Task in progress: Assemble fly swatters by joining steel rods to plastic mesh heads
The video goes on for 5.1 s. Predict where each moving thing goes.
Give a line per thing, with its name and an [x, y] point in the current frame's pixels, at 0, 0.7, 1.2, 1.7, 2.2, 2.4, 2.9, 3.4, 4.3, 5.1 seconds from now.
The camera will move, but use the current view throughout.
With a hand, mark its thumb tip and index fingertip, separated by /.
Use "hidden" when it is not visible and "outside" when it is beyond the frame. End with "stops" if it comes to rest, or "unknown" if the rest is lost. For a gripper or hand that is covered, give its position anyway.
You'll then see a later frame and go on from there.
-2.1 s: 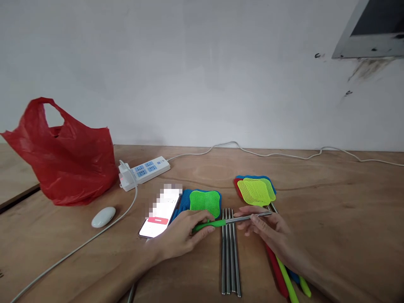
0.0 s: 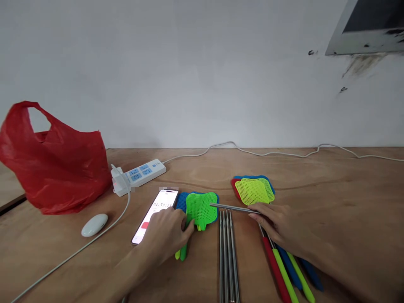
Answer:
green handle grip: [184, 248] hidden hidden hidden hidden hidden [186, 221] stops
telescopic steel rod: [237, 209] [236, 233] [232, 232] [234, 219] [229, 233] [229, 231] [227, 247] [226, 235] [231, 247] [263, 250]
left hand: [191, 219]/[177, 233] [218, 237]/[217, 238] [214, 237]/[207, 243] [206, 237]/[198, 250] [210, 240]/[201, 252] [211, 239]/[204, 247] [205, 250]/[200, 260] [187, 249]/[181, 261] [197, 256]/[188, 268] [219, 246]/[209, 255]
right hand: [253, 215]/[244, 213] [249, 236]/[245, 235] [252, 231]/[253, 236] unknown

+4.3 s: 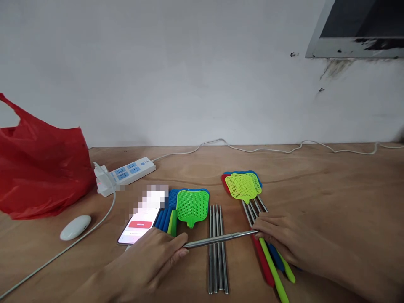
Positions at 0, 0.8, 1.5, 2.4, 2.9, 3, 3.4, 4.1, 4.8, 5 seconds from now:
telescopic steel rod: [220, 239] [249, 239] [227, 250] [227, 236] stops
bunch of steel rods: [217, 250] [217, 250] [217, 250] [219, 238] [219, 236] [219, 236] [219, 231] stops
telescopic steel rod: [252, 214] [252, 214] [252, 214] [252, 214] [252, 214] [252, 214] [252, 214] hidden hidden [260, 225]
left hand: [186, 250]/[177, 263] [207, 239]/[198, 249] [204, 279]/[195, 263] [218, 282]/[204, 258] [211, 275]/[205, 254] [212, 274]/[205, 254] [213, 268]/[204, 254] [204, 243]/[199, 249] stops
right hand: [260, 232]/[261, 246] [244, 190]/[242, 200] [237, 296]/[249, 260] [230, 280]/[237, 254] [227, 278]/[235, 255] [228, 273]/[235, 255] [228, 265]/[235, 252] [251, 211]/[246, 202] stops

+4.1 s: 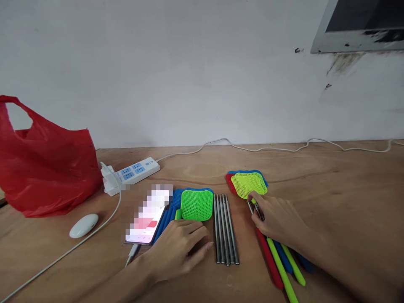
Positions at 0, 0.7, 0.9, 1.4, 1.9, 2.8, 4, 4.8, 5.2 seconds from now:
yellow-green mesh swatter head: [247, 185] [246, 184] [241, 183] [239, 175] [246, 173] [247, 168] [266, 190] [278, 198] [281, 186]
yellow-green handle grip: [282, 271] [284, 270] [292, 266] [316, 257] [266, 257] [220, 253] [204, 231] [202, 229] [185, 233]
telescopic steel rod: hidden hidden [267, 225] [273, 212] [254, 210] [234, 210] [230, 214] [227, 224] [224, 220]
left hand: [209, 243]/[205, 249] [209, 241]/[204, 249] [209, 243]/[206, 249] [209, 241]/[203, 249] [208, 239]/[206, 248] [225, 266]/[221, 252] [209, 233]/[213, 237] [203, 233]/[206, 235] [196, 234]/[194, 240]
right hand: [257, 210]/[251, 201] [260, 212]/[251, 201] [257, 212]/[251, 200] [252, 193]/[254, 192] [254, 195]/[247, 189] [249, 216]/[240, 187] [249, 210]/[237, 204] [240, 222]/[246, 223] [257, 207]/[252, 212]

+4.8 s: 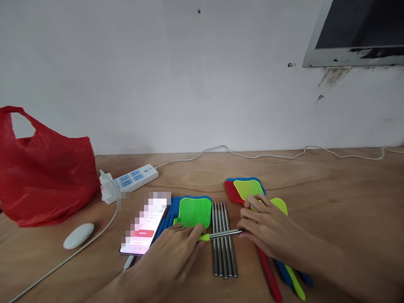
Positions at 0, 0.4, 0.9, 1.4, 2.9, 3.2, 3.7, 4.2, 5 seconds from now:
yellow-green mesh swatter head: [275, 207] [278, 195] [293, 205] [265, 210] [226, 170] [214, 196] [204, 215] [197, 221] [196, 206]
yellow-green handle grip: [199, 239] [183, 244] [180, 246] [197, 245] [183, 240] stops
telescopic steel rod: [225, 234] [223, 229] [227, 233] [224, 237] [272, 230] [268, 239] [259, 239] [250, 217] [260, 230]
left hand: [201, 243]/[204, 245] [194, 244]/[192, 250] [180, 249]/[177, 257] [197, 249]/[194, 254] [187, 222]/[183, 225] [181, 213]/[184, 191] [192, 215]/[185, 232] [187, 211]/[180, 224] [195, 207]/[194, 203]
right hand: [239, 232]/[244, 233] [255, 216]/[250, 221] [263, 221]/[261, 231] [235, 235]/[237, 234] [246, 205]/[250, 203] [242, 217]/[237, 225] [231, 229]/[246, 246] [232, 206]/[235, 218] [239, 199]/[232, 208]

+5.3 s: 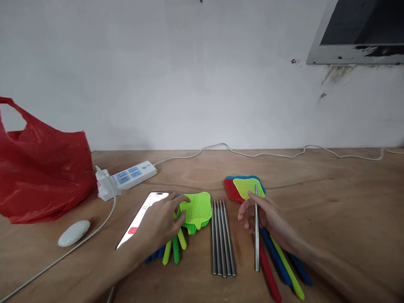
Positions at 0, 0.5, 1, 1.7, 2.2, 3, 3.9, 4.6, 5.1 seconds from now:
yellow-green handle grip: [182, 238] [183, 237] [181, 241] hidden hidden hidden [181, 224] stops
telescopic steel rod: [256, 230] [253, 229] [252, 231] [250, 235] [243, 246] stops
red mesh swatter head: [232, 190] [232, 190] [232, 190] [232, 190] [232, 190] [245, 170] [275, 183] [277, 193] [270, 191]
red handle grip: [268, 271] [268, 271] [268, 271] [268, 271] [268, 271] [266, 265] [216, 257] [208, 242] [214, 247]
telescopic steel rod: hidden hidden hidden hidden hidden [253, 212] [241, 222] [234, 220] [231, 230]
left hand: [182, 209]/[188, 202] [185, 218]/[190, 206] [186, 228]/[194, 213] [200, 248]/[205, 246] [200, 248]/[206, 248] [200, 249]/[206, 248] [206, 246]/[206, 257] [207, 251]/[205, 262] [224, 250]/[208, 270]
right hand: [244, 194]/[241, 213] [244, 194]/[248, 212] [243, 196]/[243, 204] [237, 214]/[237, 210] [248, 215]/[245, 215] [248, 204]/[246, 197] [250, 208]/[248, 214] [249, 207]/[242, 211] [244, 212]/[240, 215]

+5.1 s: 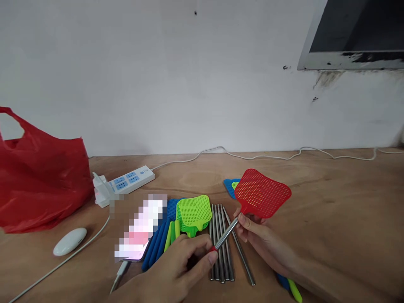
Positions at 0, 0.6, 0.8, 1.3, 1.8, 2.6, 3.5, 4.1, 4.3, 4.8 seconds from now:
red mesh swatter head: [262, 194] [273, 182] [278, 185] [273, 193] [278, 181] [254, 180] [229, 184] [208, 217] [206, 211] [197, 207]
red handle grip: [210, 251] [204, 261] [197, 258] [207, 242] [178, 261] [186, 237] [183, 248] stops
telescopic steel rod: [227, 233] [232, 228] [229, 228] [227, 225] [253, 230] [251, 243] [270, 250] [274, 273] [274, 270] [274, 256]
left hand: [220, 254]/[205, 275] [213, 262]/[192, 279] [201, 257]/[191, 274] [211, 245]/[214, 254] [196, 237]/[190, 254] [198, 224]/[188, 221] [189, 222]/[186, 221] [186, 218]/[188, 207] [186, 213]/[184, 223] [179, 208]/[176, 219]
right hand: [239, 215]/[236, 218] [256, 197]/[254, 200] [258, 195]/[255, 199] [240, 213]/[235, 222] [260, 194]/[260, 208] [244, 200]/[249, 217] [242, 205]/[245, 222] [236, 238]/[254, 264] [237, 234]/[253, 263] [240, 210]/[247, 236]

